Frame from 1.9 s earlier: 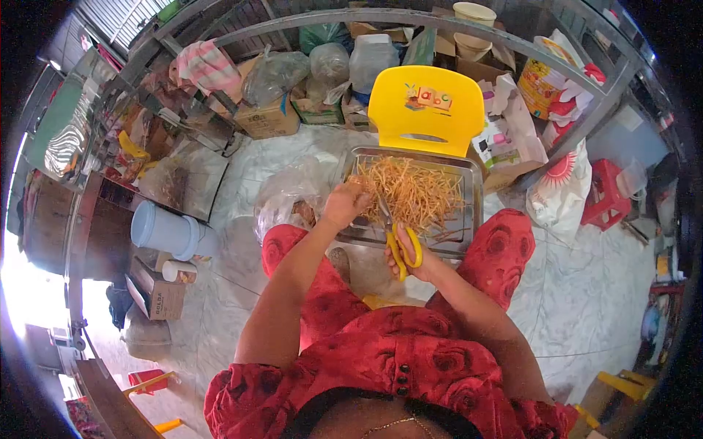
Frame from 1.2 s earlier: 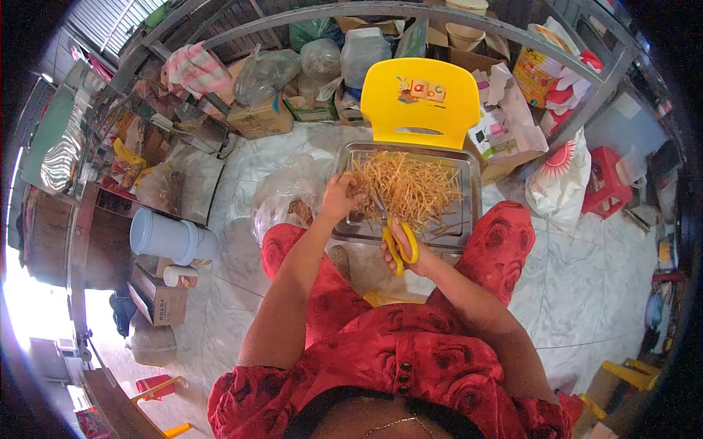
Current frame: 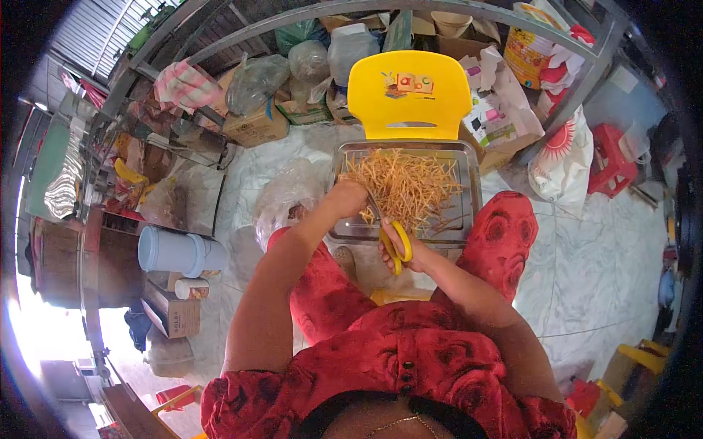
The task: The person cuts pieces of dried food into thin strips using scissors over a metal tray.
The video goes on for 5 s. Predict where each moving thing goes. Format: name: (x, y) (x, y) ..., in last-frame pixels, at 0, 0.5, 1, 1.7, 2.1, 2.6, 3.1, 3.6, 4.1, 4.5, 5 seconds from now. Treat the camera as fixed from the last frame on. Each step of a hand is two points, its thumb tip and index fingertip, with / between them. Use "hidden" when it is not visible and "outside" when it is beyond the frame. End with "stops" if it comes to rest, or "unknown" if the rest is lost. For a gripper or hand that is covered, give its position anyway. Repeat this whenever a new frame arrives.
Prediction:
yellow-handled scissors: (390, 232) (390, 233) (392, 231) (391, 231) (391, 231) (390, 231) (392, 230) (400, 217) (414, 237) (418, 228) (426, 223)
round flat piece of dried food: hidden hidden hidden hidden hidden (353, 188) (312, 152) (339, 169) (371, 178) (369, 174) (361, 173)
left hand: (362, 204)/(356, 199) (363, 200)/(360, 184) (359, 198)/(351, 188) (353, 191)/(351, 187) (357, 190)/(349, 183) (339, 176)/(337, 176) (303, 161)/(313, 159) (316, 157)/(324, 156) (346, 162)/(352, 158) (362, 173)/(366, 165) (368, 173)/(367, 163)
right hand: (385, 221)/(381, 240) (387, 219)/(386, 250) (392, 215)/(386, 246) (387, 219)/(385, 242) (387, 220)/(386, 242) (386, 220)/(385, 237) (385, 219)/(387, 243) (395, 223)/(393, 230) (410, 251)/(411, 248) (414, 240)/(411, 238) (423, 237)/(416, 232)

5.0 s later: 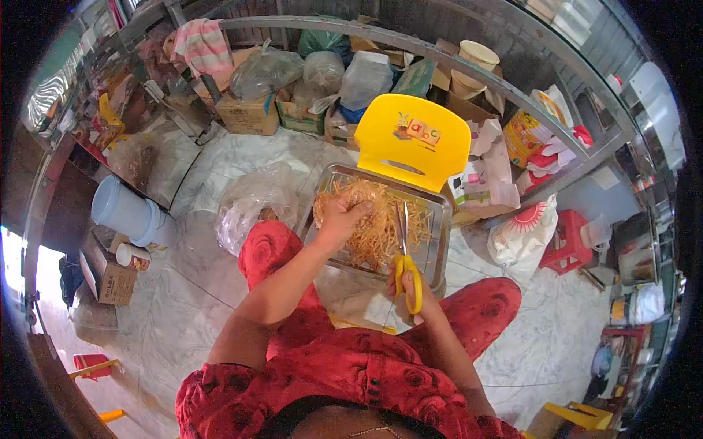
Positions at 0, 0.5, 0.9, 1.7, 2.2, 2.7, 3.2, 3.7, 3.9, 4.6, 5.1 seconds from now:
yellow-handled scissors: (405, 261) (397, 263) (398, 263) (398, 260) stops
round flat piece of dried food: (364, 201) (372, 211) (372, 209) (365, 201) (366, 203) (367, 205) (373, 215) (360, 199) (360, 198) (362, 202) (368, 211)
left hand: (371, 203)/(371, 194) (376, 212)/(378, 202) (375, 211)/(378, 203) (366, 203)/(369, 192) (371, 208)/(372, 198) (367, 206)/(368, 200) (377, 217)/(379, 210) (365, 202)/(366, 192) (366, 201)/(366, 192) (366, 204)/(366, 196) (374, 215)/(375, 206)
right hand: (402, 273)/(392, 267) (394, 275)/(388, 268) (393, 274)/(391, 274) (394, 272)/(390, 270) (387, 275)/(385, 271) stops

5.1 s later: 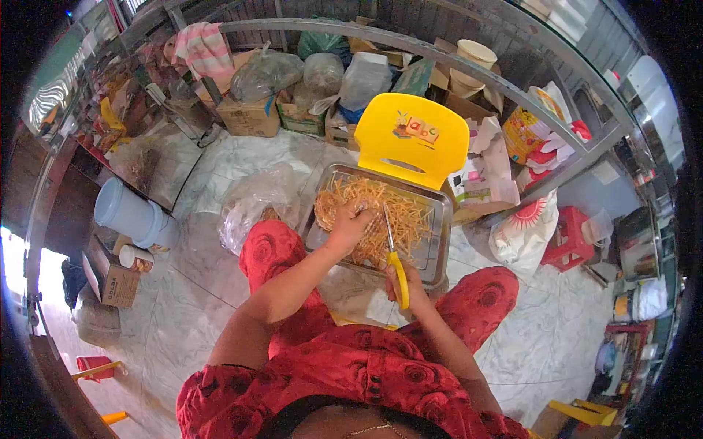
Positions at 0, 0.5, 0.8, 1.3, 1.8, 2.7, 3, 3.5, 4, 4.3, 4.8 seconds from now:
round flat piece of dried food: (368, 207) (375, 213) (372, 210) (356, 192) (360, 195) (365, 204) (367, 206) (374, 213) (362, 197) stops
left hand: (374, 211)/(375, 202) (377, 217)/(380, 209) (377, 215)/(379, 209) (363, 196)/(364, 188) (365, 197)/(365, 190) (368, 206)/(369, 204) (371, 209)/(373, 205) (380, 216)/(382, 208) (368, 199)/(368, 192) stops

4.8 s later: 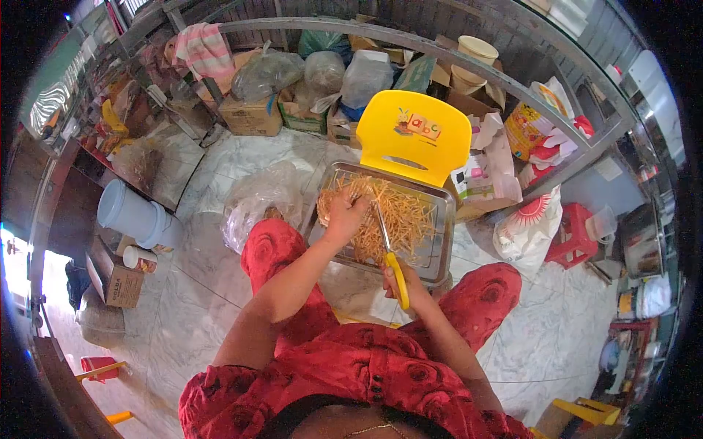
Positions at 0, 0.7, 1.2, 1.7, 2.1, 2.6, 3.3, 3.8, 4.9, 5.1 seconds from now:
round flat piece of dried food: (361, 196) (368, 206) (377, 214) (367, 195) (357, 190) (360, 195) (364, 197) (364, 199) (377, 215) (363, 194)
left hand: (368, 198)/(366, 190) (373, 206)/(373, 203) (380, 217)/(381, 212) (372, 201)/(373, 196) (362, 193)/(360, 184) (365, 194)/(361, 189) (369, 200)/(367, 195) (368, 200)/(367, 191) (380, 217)/(381, 208) (368, 201)/(368, 192)

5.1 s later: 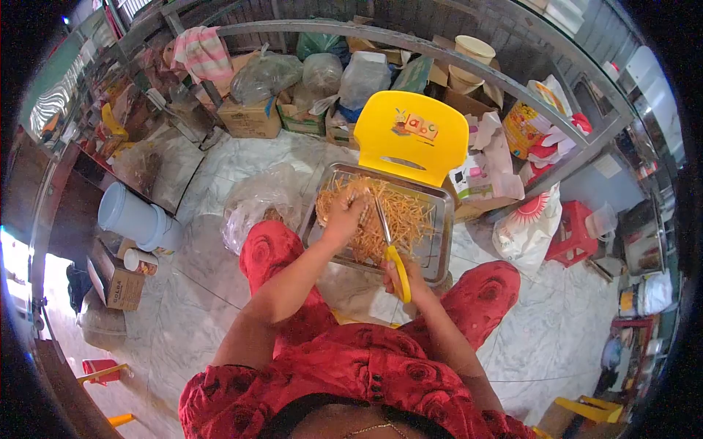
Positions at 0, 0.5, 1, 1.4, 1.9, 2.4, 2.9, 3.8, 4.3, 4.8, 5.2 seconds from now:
round flat piece of dried food: (360, 194) (354, 191) (357, 194) (362, 203) (363, 203) (365, 208) (373, 212) (353, 192) (355, 194) (357, 199) (360, 202)
left hand: (365, 201)/(365, 192) (360, 191)/(357, 183) (358, 191)/(357, 186) (366, 202)/(365, 200) (366, 205)/(366, 199) (368, 207)/(370, 204) (376, 216)/(377, 211) (354, 190)/(352, 184) (357, 189)/(356, 186) (358, 196)/(357, 198) (361, 199)/(361, 203)

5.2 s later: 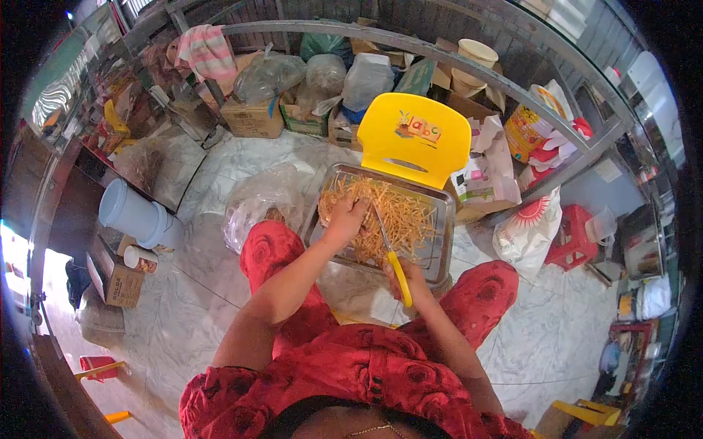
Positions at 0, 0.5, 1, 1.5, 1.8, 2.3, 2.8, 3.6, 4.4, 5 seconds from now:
round flat piece of dried food: (364, 203) (371, 211) (376, 217) (376, 217) (358, 197) (357, 197) (360, 197) (366, 203) (372, 213) (379, 218)
left hand: (365, 200)/(365, 204) (373, 209)/(374, 207) (380, 216)/(381, 218) (379, 216)/(382, 213) (360, 195)/(361, 191) (361, 194)/(360, 189) (358, 194)/(359, 193) (367, 204)/(370, 203) (374, 211)/(378, 212) (380, 218)/(383, 222)

